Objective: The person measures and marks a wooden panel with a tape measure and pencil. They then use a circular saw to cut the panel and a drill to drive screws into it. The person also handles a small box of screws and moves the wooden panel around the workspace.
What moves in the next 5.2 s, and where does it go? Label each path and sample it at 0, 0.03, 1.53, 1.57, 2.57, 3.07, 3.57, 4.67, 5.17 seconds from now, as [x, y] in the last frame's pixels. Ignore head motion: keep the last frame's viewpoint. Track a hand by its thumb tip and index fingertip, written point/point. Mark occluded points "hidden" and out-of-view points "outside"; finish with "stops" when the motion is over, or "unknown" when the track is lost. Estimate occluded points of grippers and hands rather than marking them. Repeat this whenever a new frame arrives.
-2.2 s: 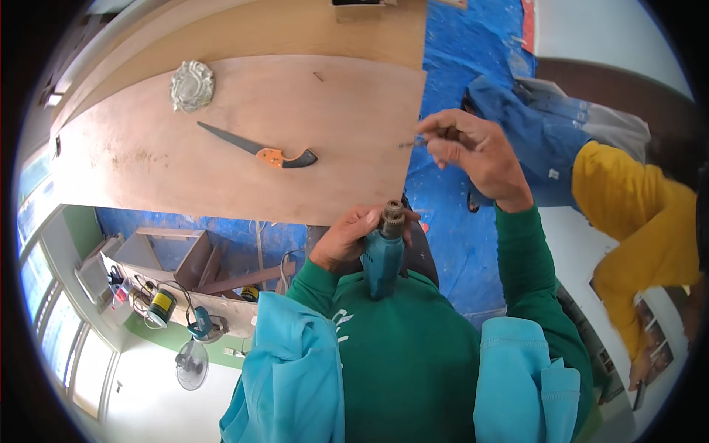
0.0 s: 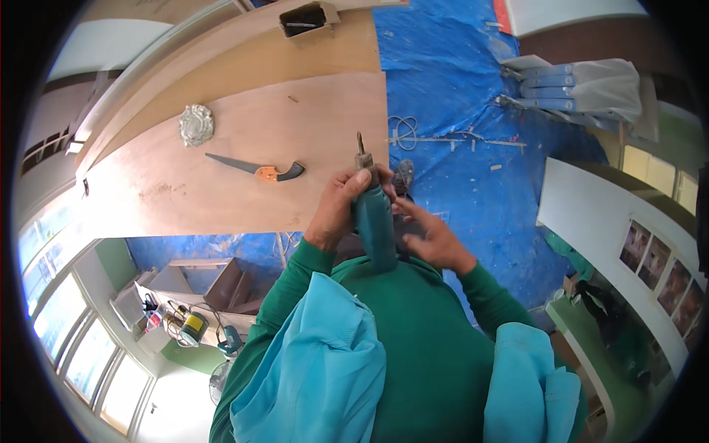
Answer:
teal electric drill: [374, 221] [375, 221] [385, 233] [386, 232] [377, 225] [358, 203] [339, 182] [331, 187] [331, 187]
metal screwdriver bit: [360, 142] [356, 138] [285, 128] [284, 127] [305, 166] [329, 145] [312, 128] hidden hidden
grey power cord with white plug: [404, 133] [404, 133] [404, 133] [404, 133] [404, 133] [404, 133] hidden [376, 198] [332, 207]
left hand: [365, 176]/[393, 177] [363, 171]/[391, 172] [389, 174]/[372, 179] [390, 175]/[373, 178] [361, 189]/[353, 187] [353, 175]/[348, 172] [323, 165]/[312, 160] [441, 279]/[433, 288] [432, 287]/[432, 291]
right hand: [398, 237]/[396, 198] [393, 240]/[392, 199] [359, 204]/[376, 172] [359, 204]/[376, 172] [380, 234]/[378, 209] [380, 223]/[372, 202] [369, 191]/[363, 170] [382, 213]/[378, 204] [358, 230]/[356, 228]

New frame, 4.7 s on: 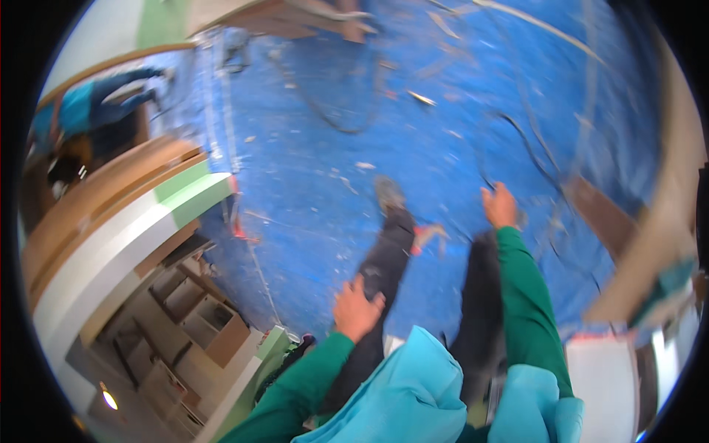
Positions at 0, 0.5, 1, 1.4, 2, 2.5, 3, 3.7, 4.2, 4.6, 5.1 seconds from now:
grey power cord with white plug: [485, 166] [459, 83] [386, 121] [215, 101] [64, 172] hidden hidden [164, 85] outside stops
left hand: [382, 298]/[358, 276] [367, 283]/[348, 269] [355, 256]/[354, 253] [302, 275]/[308, 279] [197, 170]/[208, 176] [184, 118]/[191, 118] [137, 96]/[145, 94] [158, 77]/[161, 76] stops
right hand: [485, 189]/[497, 183] [435, 122]/[439, 119] [416, 201]/[412, 191] [147, 163]/[169, 155] [55, 165]/[63, 175] unknown

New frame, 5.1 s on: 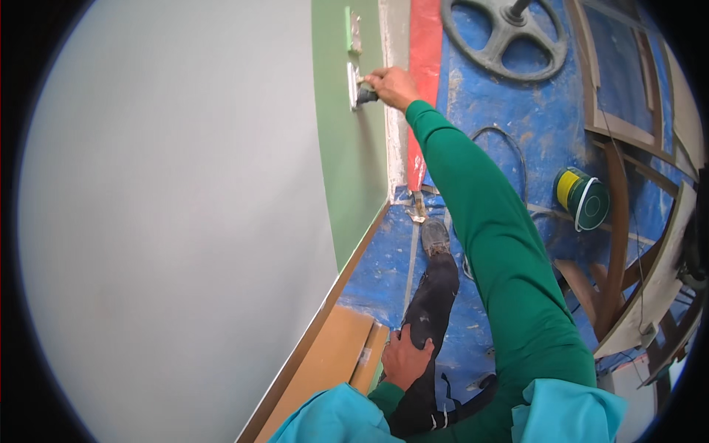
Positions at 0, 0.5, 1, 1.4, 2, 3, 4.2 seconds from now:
grey power cord with white plug: [364, 80] [485, 306] [561, 239] stops
left hand: [429, 340]/[407, 325] [425, 323]/[400, 306] [419, 380]/[395, 372] [596, 374]/[577, 369] [611, 350]/[602, 348] unknown
right hand: [363, 78]/[368, 79] [490, 329]/[496, 320] [543, 379]/[539, 376] [575, 384]/[571, 381] [555, 408]/[551, 405] [641, 375]/[635, 370] [650, 377]/[656, 371]

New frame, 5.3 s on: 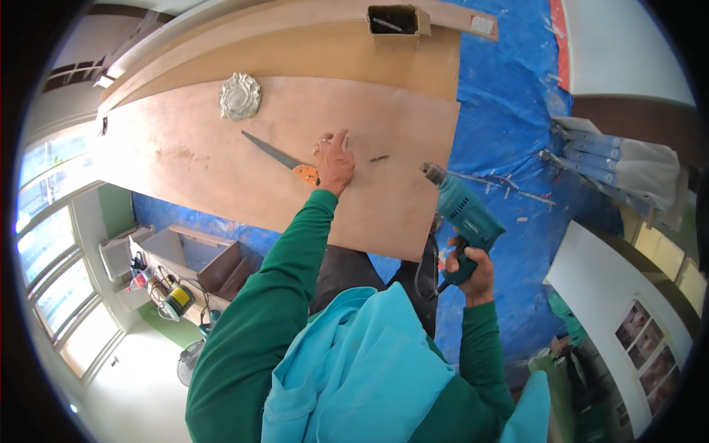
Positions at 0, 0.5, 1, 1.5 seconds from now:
teal electric drill: [466, 214] [457, 216] [457, 221] [457, 227]
metal screwdriver bit: [379, 158] [388, 159] [403, 168] [403, 185]
left hand: [345, 144]/[340, 132] [381, 167]/[377, 160] [391, 178]/[401, 171] [397, 189]/[401, 184]
right hand: [471, 250]/[457, 228] [462, 249]/[447, 230] [464, 256]/[446, 236] [465, 262]/[445, 243]

